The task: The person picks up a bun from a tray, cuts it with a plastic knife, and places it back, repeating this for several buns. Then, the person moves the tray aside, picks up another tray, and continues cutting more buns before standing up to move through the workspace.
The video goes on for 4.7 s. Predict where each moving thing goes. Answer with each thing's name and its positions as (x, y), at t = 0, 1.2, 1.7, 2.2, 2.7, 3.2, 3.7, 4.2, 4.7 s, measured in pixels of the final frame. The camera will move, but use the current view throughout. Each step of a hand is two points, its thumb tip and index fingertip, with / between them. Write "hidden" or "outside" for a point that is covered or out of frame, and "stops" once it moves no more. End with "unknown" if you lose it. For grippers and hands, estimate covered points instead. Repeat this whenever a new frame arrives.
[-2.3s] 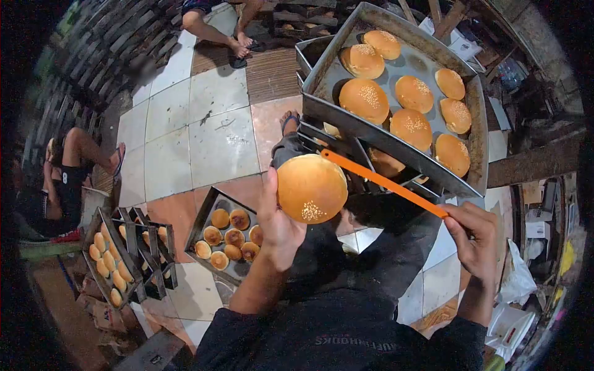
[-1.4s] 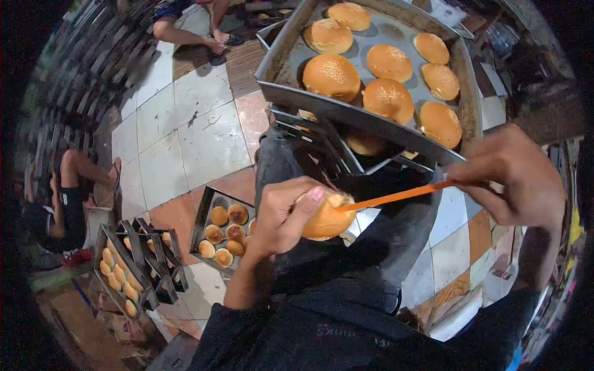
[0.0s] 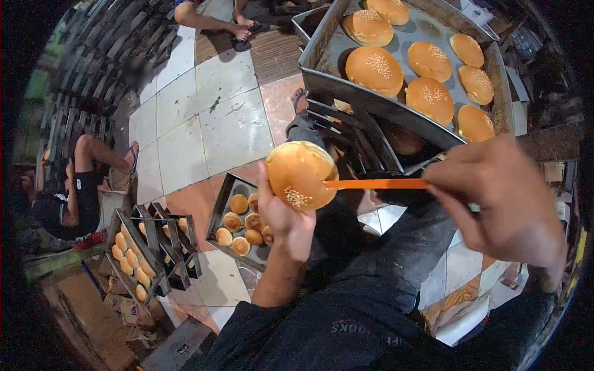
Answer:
orange plastic knife: (379, 184) (535, 156) (541, 202) (533, 191) (546, 197) (525, 175) (461, 127) (404, 167) (415, 198)
sesame bun: (302, 176) (314, 37) (433, 34) stops
sesame bun: (467, 50) (467, 50) (467, 50) (469, 51) (477, 7) (248, 204) (362, 180) (337, 182) (351, 205)
left hand: (256, 165)/(281, 147) (276, 10)/outside (448, 14)/(436, 12) (474, 33)/(468, 41) outside (219, 175)/(243, 169) (308, 172)/(351, 156) (289, 167)/(320, 152) (317, 175)/(342, 177)
right hand: (452, 191)/(448, 184) (528, 212)/(525, 202) (526, 233)/(522, 226) (521, 222)/(516, 216) (523, 233)/(519, 223) (460, 217)/(466, 197) (382, 208)/(410, 183) (464, 212)/(459, 196) (489, 216)/(484, 200)

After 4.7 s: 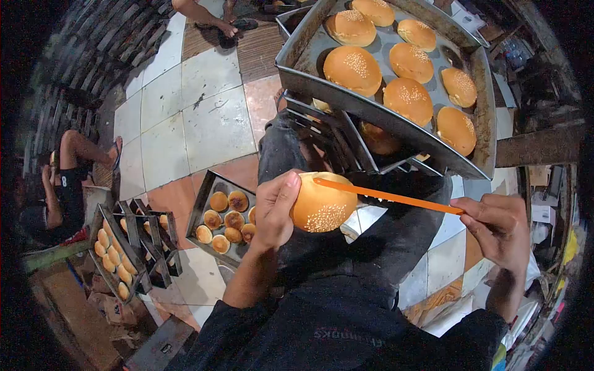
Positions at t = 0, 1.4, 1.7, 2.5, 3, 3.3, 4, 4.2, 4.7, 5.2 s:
orange plastic knife: (388, 197) (369, 176) (357, 176) (337, 188) (355, 195) (527, 208) (503, 178) (501, 130) (426, 134) (444, 115)
sesame bun: (323, 202) (289, 188) (275, 177) (254, 158) (233, 126) (437, 37) (455, 51) stops
left hand: (288, 171)/(314, 175) (251, 166)/(277, 161) (238, 161)/(260, 150) (223, 151)/(241, 133) (204, 128)/(220, 105) outside/(428, 10) (343, 25)/(338, 27) (290, 156)/(271, 138) (292, 156)/(273, 129) (279, 209)/(249, 204)
right hand: (465, 216)/(460, 200) (439, 175)/(442, 174) (437, 178)/(439, 175) (402, 209)/(405, 205) (430, 229)/(427, 216) (508, 251)/(501, 244) (494, 228)/(491, 219) (510, 185)/(514, 169) (476, 124)/(466, 106) (490, 122)/(481, 86)

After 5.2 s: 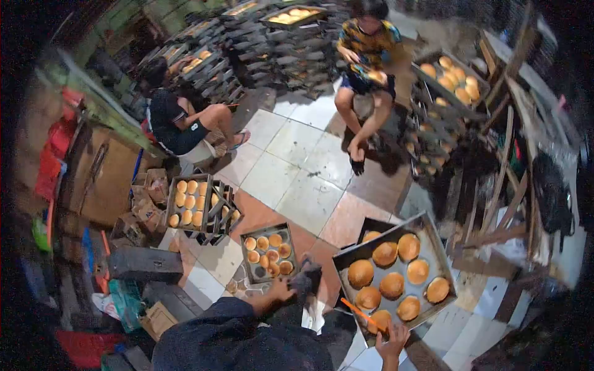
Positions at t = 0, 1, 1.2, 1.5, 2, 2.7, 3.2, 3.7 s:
left hand: (296, 289)/(289, 276) (223, 239)/(224, 244) (230, 210)/(231, 215) (227, 171)/(228, 175) (226, 168)/(227, 174) (214, 77)/(215, 81) (217, 89)/(219, 91) (193, 82)/(194, 85)
right hand: (381, 333)/(390, 321) (320, 190)/(317, 184) (328, 189)/(325, 184) (356, 157)/(359, 158) (274, 82)/(274, 84) (264, 72)/(264, 72) (225, 55)/(227, 55) (198, 60)/(200, 59)

